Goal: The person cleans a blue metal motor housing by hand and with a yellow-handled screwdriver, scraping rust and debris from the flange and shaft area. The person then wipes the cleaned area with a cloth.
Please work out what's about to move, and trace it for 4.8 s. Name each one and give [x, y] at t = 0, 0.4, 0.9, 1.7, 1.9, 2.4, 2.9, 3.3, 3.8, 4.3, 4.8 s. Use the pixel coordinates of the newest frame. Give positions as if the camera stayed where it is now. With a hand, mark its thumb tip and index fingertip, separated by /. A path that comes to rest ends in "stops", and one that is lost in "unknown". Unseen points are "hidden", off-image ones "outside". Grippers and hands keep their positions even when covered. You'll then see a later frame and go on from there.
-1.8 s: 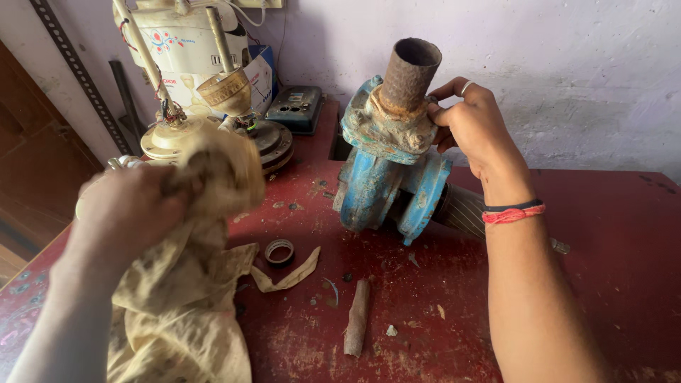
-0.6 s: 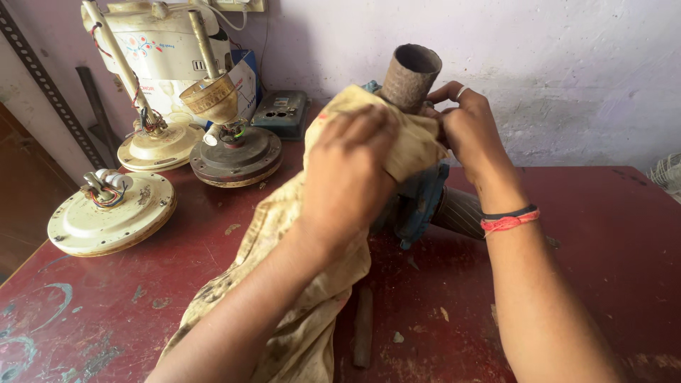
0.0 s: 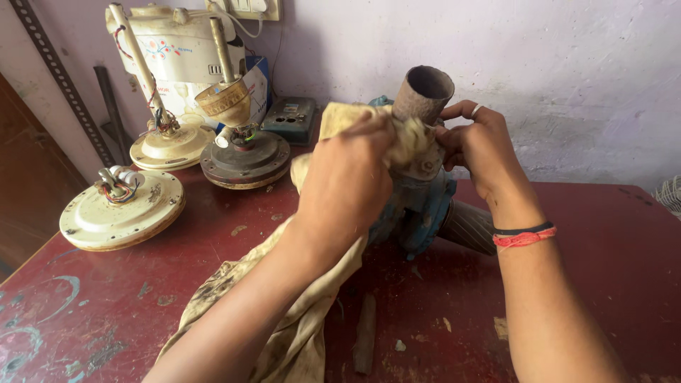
stained beige cloth: [287, 271] [289, 261] [303, 261] [312, 277] [342, 224] [334, 254] [316, 235] [335, 246] [312, 237] [358, 283] [358, 283]
blue metal motor housing: [417, 186] [418, 177] [401, 154] [415, 182] [433, 202] [423, 183] [405, 179] [424, 180] [410, 146] [412, 164] [408, 177]
left hand: [372, 160]/[395, 138] [404, 175]/[423, 154] [436, 215]/[461, 192] [421, 181]/[427, 158] [321, 113]/[337, 80] [379, 135]/[357, 132] [341, 97]/[344, 86] [373, 125]/[369, 123] [424, 184]/[423, 140] [412, 183]/[418, 89] [416, 174]/[401, 91]
right hand: [444, 130]/[440, 122] [441, 127]/[436, 118] [439, 128]/[432, 119] [445, 122]/[438, 112] [447, 123]/[437, 115] [441, 120]/[434, 116] [444, 118]/[434, 116] [446, 117]/[435, 113] [442, 122]/[433, 117] [442, 121]/[435, 118] [451, 245]/[449, 217]

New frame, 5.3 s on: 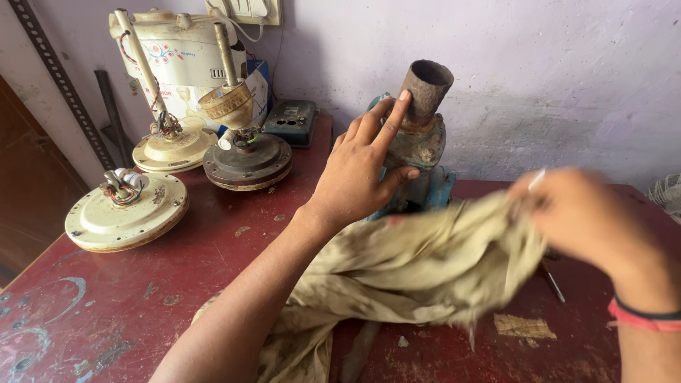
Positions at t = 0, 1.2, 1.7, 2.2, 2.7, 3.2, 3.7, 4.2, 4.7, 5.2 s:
stained beige cloth: [399, 271] [383, 246] [381, 259] [406, 267] [426, 285] [395, 264] [387, 276] [380, 278] [393, 291] [415, 287]
blue metal motor housing: [412, 173] [407, 162] [409, 163] [405, 169] [405, 175] [401, 172] [392, 171] [395, 163] [402, 168] [405, 179]
left hand: [416, 175]/[401, 91] [417, 177]/[401, 94] [415, 177]/[400, 93] [415, 176]/[397, 92] [413, 175]/[394, 92] [413, 175]/[395, 91] [402, 173]/[399, 91] [398, 173]/[400, 92] [405, 172]/[398, 91] [409, 176]/[399, 94]
right hand: [528, 215]/[513, 205] [461, 132]/[460, 111] [464, 149]/[442, 131] [474, 169]/[446, 148] [474, 171]/[452, 153] [465, 150]/[449, 141] [416, 161]/[416, 137] [419, 163]/[430, 173] [432, 192]/[440, 197] [461, 207]/[441, 194]

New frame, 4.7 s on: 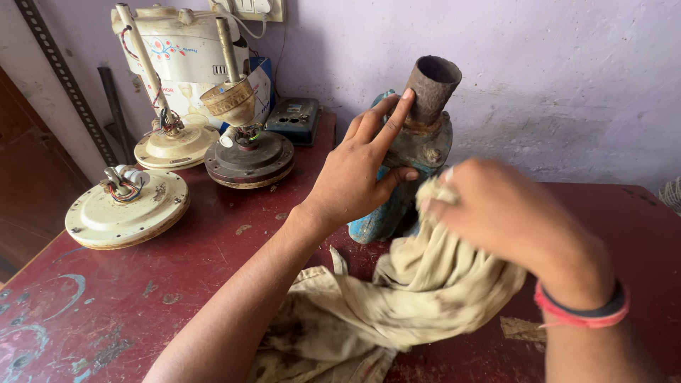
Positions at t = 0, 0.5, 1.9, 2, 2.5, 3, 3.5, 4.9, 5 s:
stained beige cloth: [399, 298] [418, 295] [365, 264] [373, 272] [390, 291] [387, 270] [239, 204] [198, 272] [198, 272]
blue metal motor housing: [409, 170] [411, 181] [414, 155] [405, 170] [414, 154] [432, 129] [405, 185] stops
left hand: [411, 174]/[406, 90] [416, 178]/[407, 93] [411, 175]/[402, 90] [410, 176]/[401, 91] [408, 180]/[404, 95] [391, 148]/[397, 111] [230, 76]/[232, 46] [402, 181]/[370, 99] [396, 180]/[368, 102]
right hand: [440, 195]/[447, 201] [469, 211]/[449, 197] [465, 164]/[444, 137] [458, 180]/[443, 159] [429, 213]/[393, 180] [413, 154]/[423, 106] [420, 139]/[420, 117] [525, 187]/[552, 195] [531, 213]/[545, 210]

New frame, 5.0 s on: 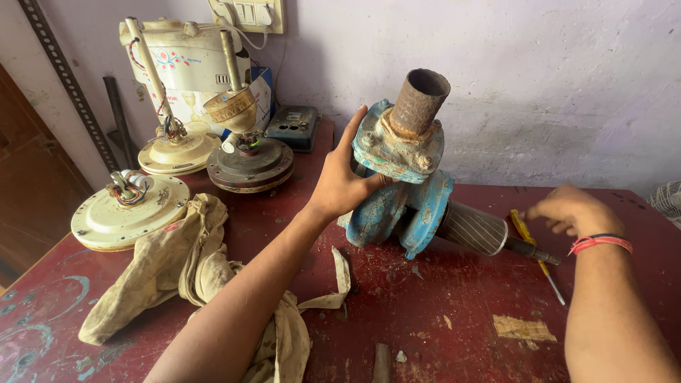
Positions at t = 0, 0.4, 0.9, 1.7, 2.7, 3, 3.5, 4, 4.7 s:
yellow-handled screwdriver: [529, 238] [529, 238] [528, 260] [522, 204] [586, 117] [487, 132] [458, 127] [387, 149] [404, 95]
left hand: [393, 181]/[365, 106] [391, 180]/[365, 106] [394, 180]/[367, 108] [395, 182]/[370, 114] [393, 174]/[380, 123] [369, 174]/[367, 129] [358, 156]/[354, 147] [354, 166]/[361, 169] [338, 160]/[360, 172]
right hand: [528, 214]/[542, 212] [529, 202]/[533, 208] [510, 222]/[514, 226] [510, 200]/[519, 213] [536, 101]/[528, 114] [438, 147]/[463, 144] [429, 137]/[455, 108] [389, 124]/[422, 115] [396, 100]/[424, 80]

